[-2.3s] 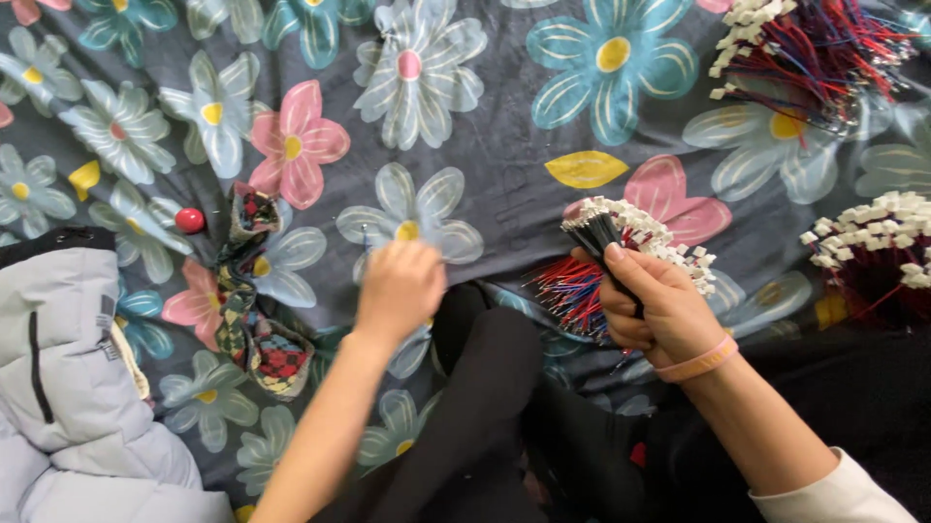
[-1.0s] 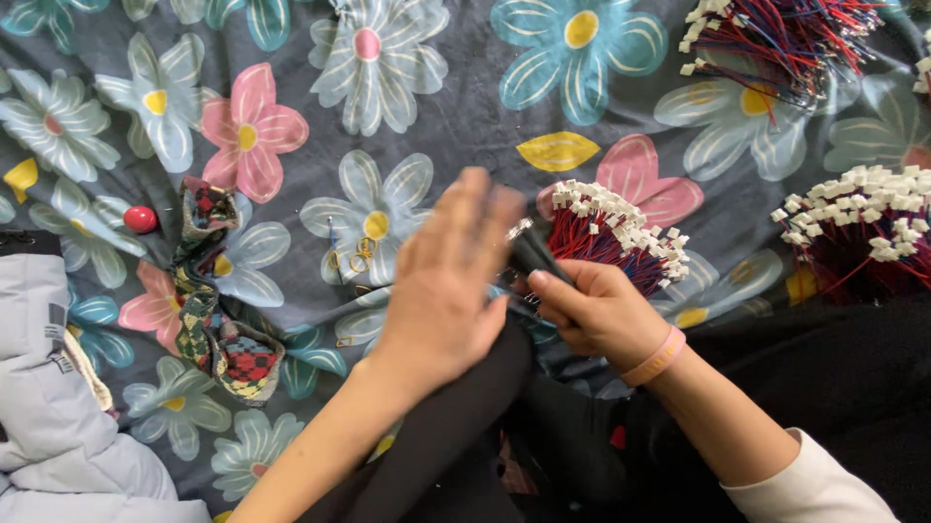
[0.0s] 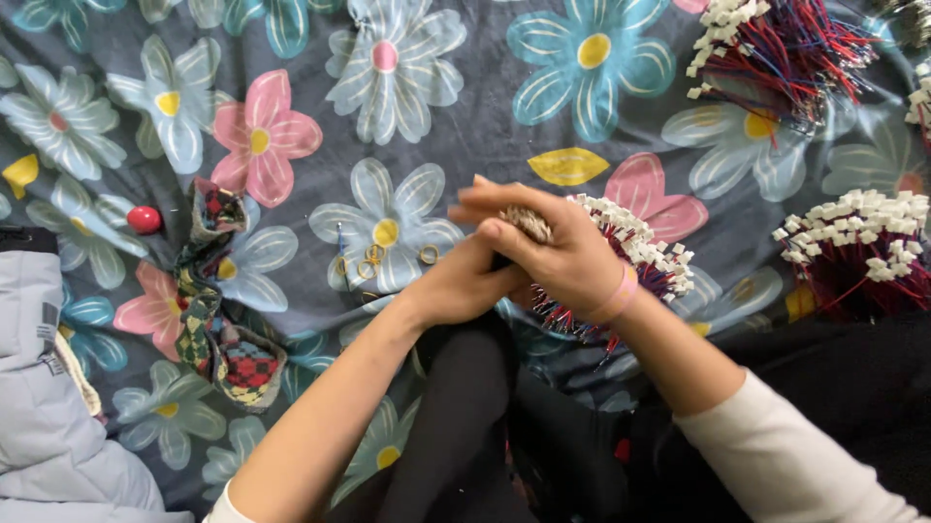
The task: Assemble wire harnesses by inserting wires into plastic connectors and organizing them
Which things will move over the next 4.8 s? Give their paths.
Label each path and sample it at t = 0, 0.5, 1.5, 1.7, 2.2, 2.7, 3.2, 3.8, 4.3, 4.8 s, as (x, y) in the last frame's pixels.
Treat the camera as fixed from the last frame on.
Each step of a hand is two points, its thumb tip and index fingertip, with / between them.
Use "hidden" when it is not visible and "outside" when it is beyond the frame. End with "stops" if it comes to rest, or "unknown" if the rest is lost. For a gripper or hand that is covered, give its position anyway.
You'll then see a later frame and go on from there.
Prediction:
bundle of black wires with metal tips: (519, 232) (520, 197) (460, 187) (508, 177) (549, 228) (549, 251) (555, 249) (566, 238) (542, 247) (554, 251)
left hand: (541, 278)/(544, 274) (539, 237)/(550, 226) (476, 177)/(480, 173) (532, 174)/(524, 150) (586, 251)/(577, 251) (585, 263)/(548, 290) (582, 264)/(539, 289) (597, 247)/(598, 220) (584, 255)/(567, 256) (591, 266)/(574, 276)
right hand: (478, 228)/(461, 213) (457, 212)/(453, 194) (590, 231)/(582, 213) (596, 254)/(588, 245) (628, 250)/(617, 243) (628, 250)/(609, 239) (615, 257)/(601, 248) (619, 237)/(606, 225) (632, 267)/(627, 259) (623, 262)/(610, 239)

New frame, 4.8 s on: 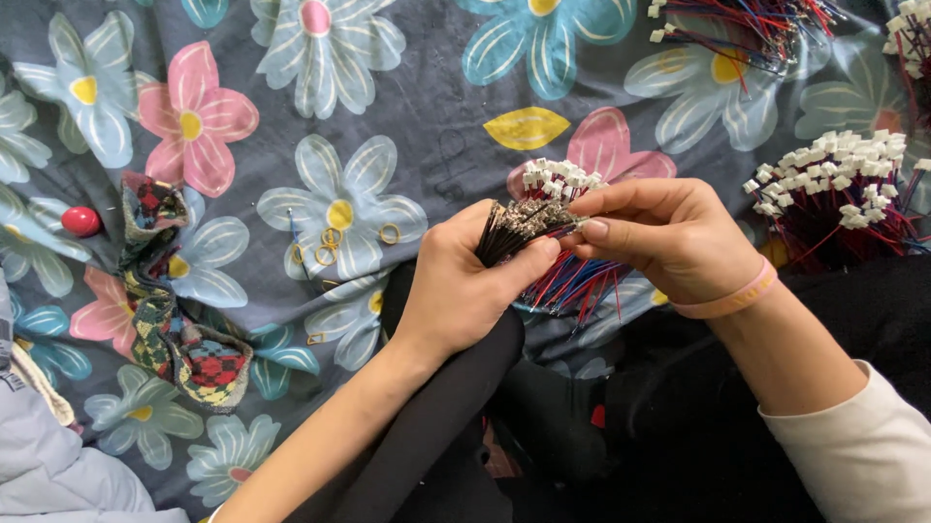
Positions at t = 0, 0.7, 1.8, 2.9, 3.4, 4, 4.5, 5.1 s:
bundle of black wires with metal tips: (512, 231) (515, 237) (474, 208) (519, 238) (501, 223) (487, 204) (470, 209) (497, 239)
left hand: (553, 245)/(535, 256) (546, 246)/(518, 276) (517, 225)/(508, 224) (532, 240)/(519, 246) (540, 232)/(533, 239) (521, 207)/(521, 207) (513, 218)/(504, 218) (530, 242)/(516, 246)
right hand: (591, 235)/(577, 210) (577, 239)/(566, 213) (572, 193)/(573, 194) (578, 197)/(577, 209) (570, 208)/(574, 212) (558, 210)/(562, 216) (540, 277)/(534, 264) (577, 223)/(561, 203)

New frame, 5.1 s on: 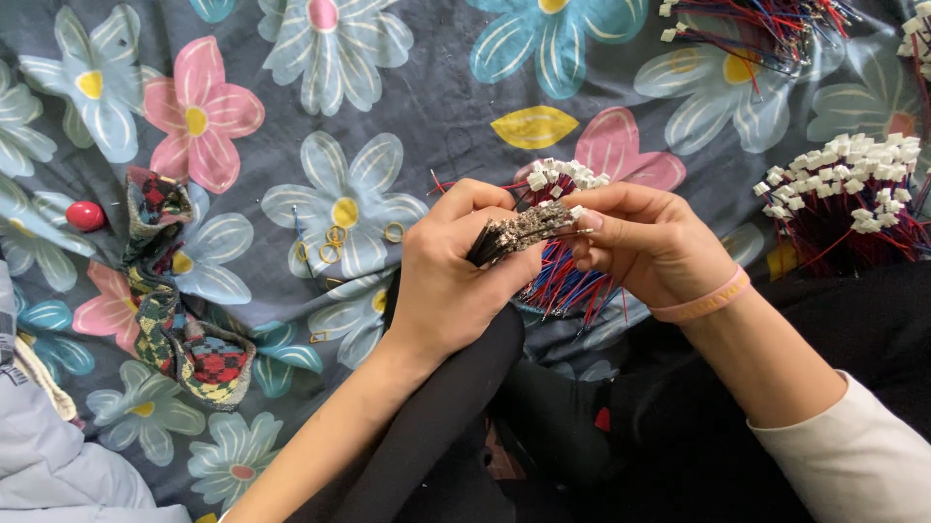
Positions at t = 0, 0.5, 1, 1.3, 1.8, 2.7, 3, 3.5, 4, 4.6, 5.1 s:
bundle of black wires with metal tips: (506, 237) (514, 238) (509, 233) (493, 206) (484, 211) (506, 235) (504, 231) (502, 230) (504, 226) (500, 229) (460, 200)
left hand: (540, 240)/(526, 244) (541, 244)/(525, 244) (540, 237)/(528, 238) (522, 204)/(520, 202) (522, 220)/(511, 224) (538, 245)/(507, 263) (535, 243)/(503, 264) (535, 240)/(509, 263) (534, 237)/(512, 258) (537, 229)/(515, 248) (509, 205)/(500, 211)
right hand: (586, 222)/(570, 202) (577, 220)/(566, 198) (568, 228)/(561, 203) (591, 187)/(588, 150) (566, 199)/(578, 189) (576, 226)/(562, 206) (572, 228)/(559, 204) (571, 226)/(558, 207) (567, 228)/(553, 207) (560, 229)/(550, 214) (568, 206)/(557, 183)

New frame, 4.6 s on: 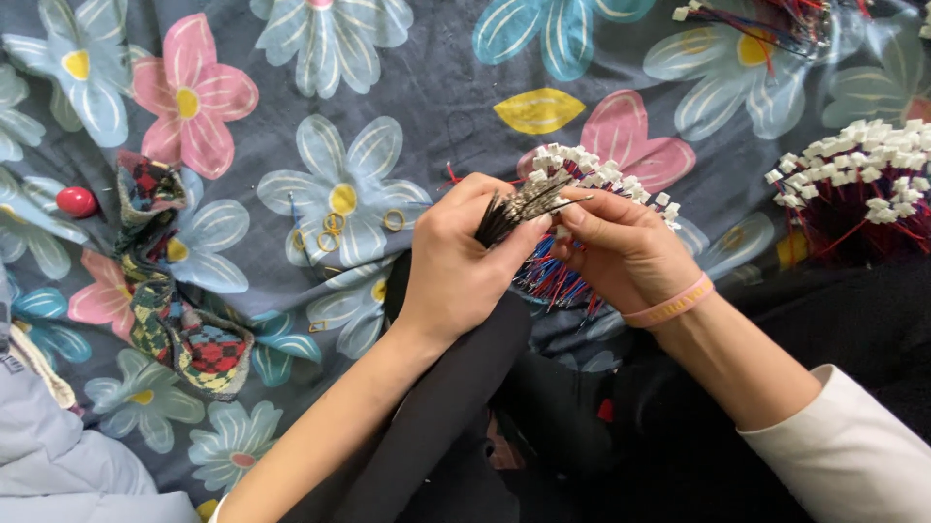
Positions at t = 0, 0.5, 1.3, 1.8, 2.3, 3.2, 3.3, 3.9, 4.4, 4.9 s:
bundle of black wires with metal tips: (506, 215) (465, 184) (460, 190) (486, 202) (503, 215) (517, 217) (517, 215) (521, 223) (505, 192) (487, 196)
left hand: (545, 215)/(522, 234) (516, 190)/(506, 196) (519, 203)/(510, 194) (527, 204)/(516, 203) (537, 214)/(516, 232) (545, 234)/(532, 235) (541, 231)/(531, 231) (536, 234)/(534, 237) (532, 193)/(526, 186) (523, 212)/(518, 210)
right hand: (567, 215)/(557, 200) (575, 191)/(564, 168) (580, 195)/(578, 159) (573, 205)/(576, 178) (576, 208)/(569, 187) (569, 213)/(565, 193) (567, 215)/(564, 195) (562, 221)/(559, 202) (585, 181)/(578, 161) (597, 195)/(598, 190)

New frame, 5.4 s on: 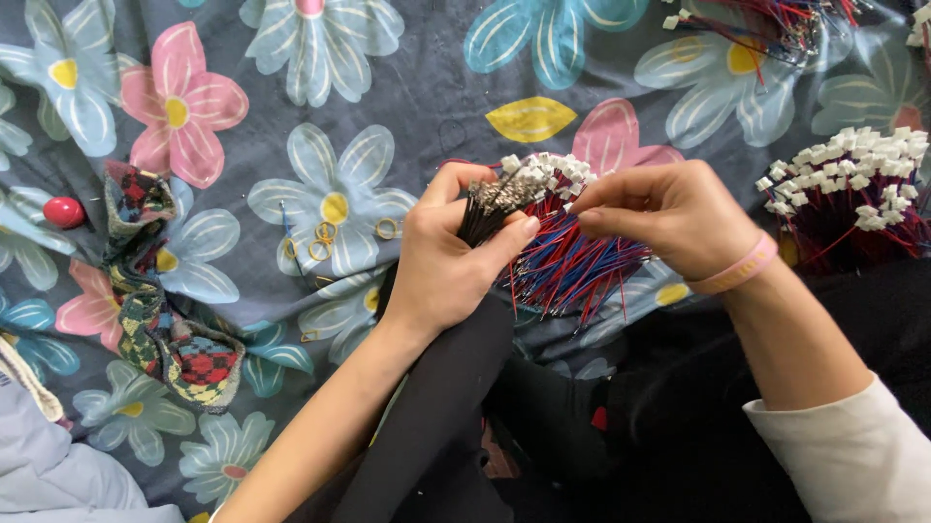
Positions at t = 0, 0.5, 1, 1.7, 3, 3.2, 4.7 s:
bundle of black wires with metal tips: (487, 211) (511, 221) (506, 216) (507, 207) (508, 213) (505, 215) (464, 188)
left hand: (528, 222)/(522, 229) (543, 236)/(535, 241) (540, 230)/(534, 237) (534, 211)/(534, 207) (535, 236)/(526, 245) (535, 236)/(527, 246) (495, 200)/(487, 203)
right hand: (581, 219)/(577, 211) (581, 216)/(573, 207) (578, 214)/(572, 209) (562, 205)/(553, 203) (569, 211)/(565, 192) (569, 211)/(564, 190) (531, 180)/(526, 164)

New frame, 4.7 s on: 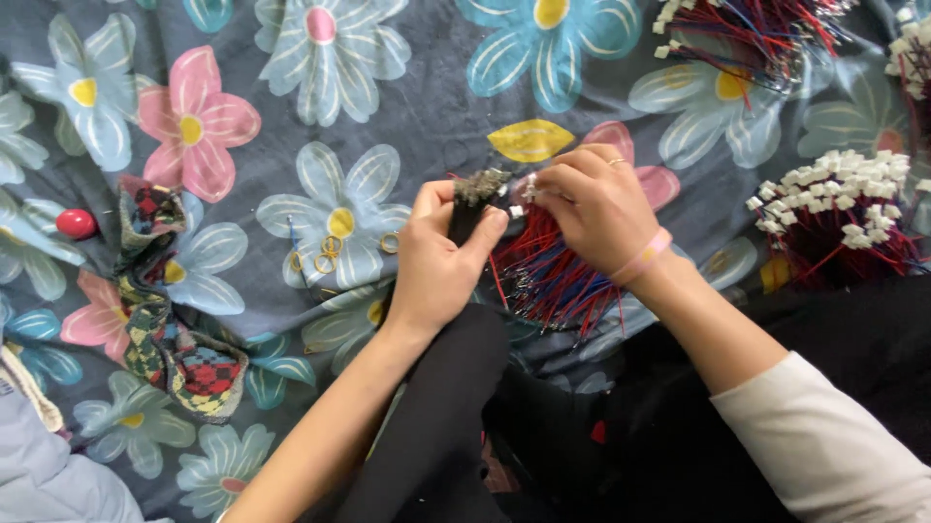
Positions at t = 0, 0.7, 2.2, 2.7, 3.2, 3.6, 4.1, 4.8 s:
bundle of black wires with metal tips: (471, 205) (494, 219) (456, 196) (453, 199) (456, 203) (481, 218) (483, 213) (469, 194)
left hand: (501, 217)/(494, 220) (525, 225)/(502, 246) (485, 190)/(482, 194) (488, 199)/(485, 203) (495, 218)/(491, 217) (511, 228)/(488, 249) (517, 230)/(515, 245) (501, 197)/(502, 201)
right hand: (534, 199)/(530, 183) (569, 206)/(565, 193) (544, 196)/(539, 184) (518, 212)/(512, 204) (528, 222)/(524, 208) (544, 208)/(537, 199) (535, 209)/(529, 198) (530, 200)/(524, 191)

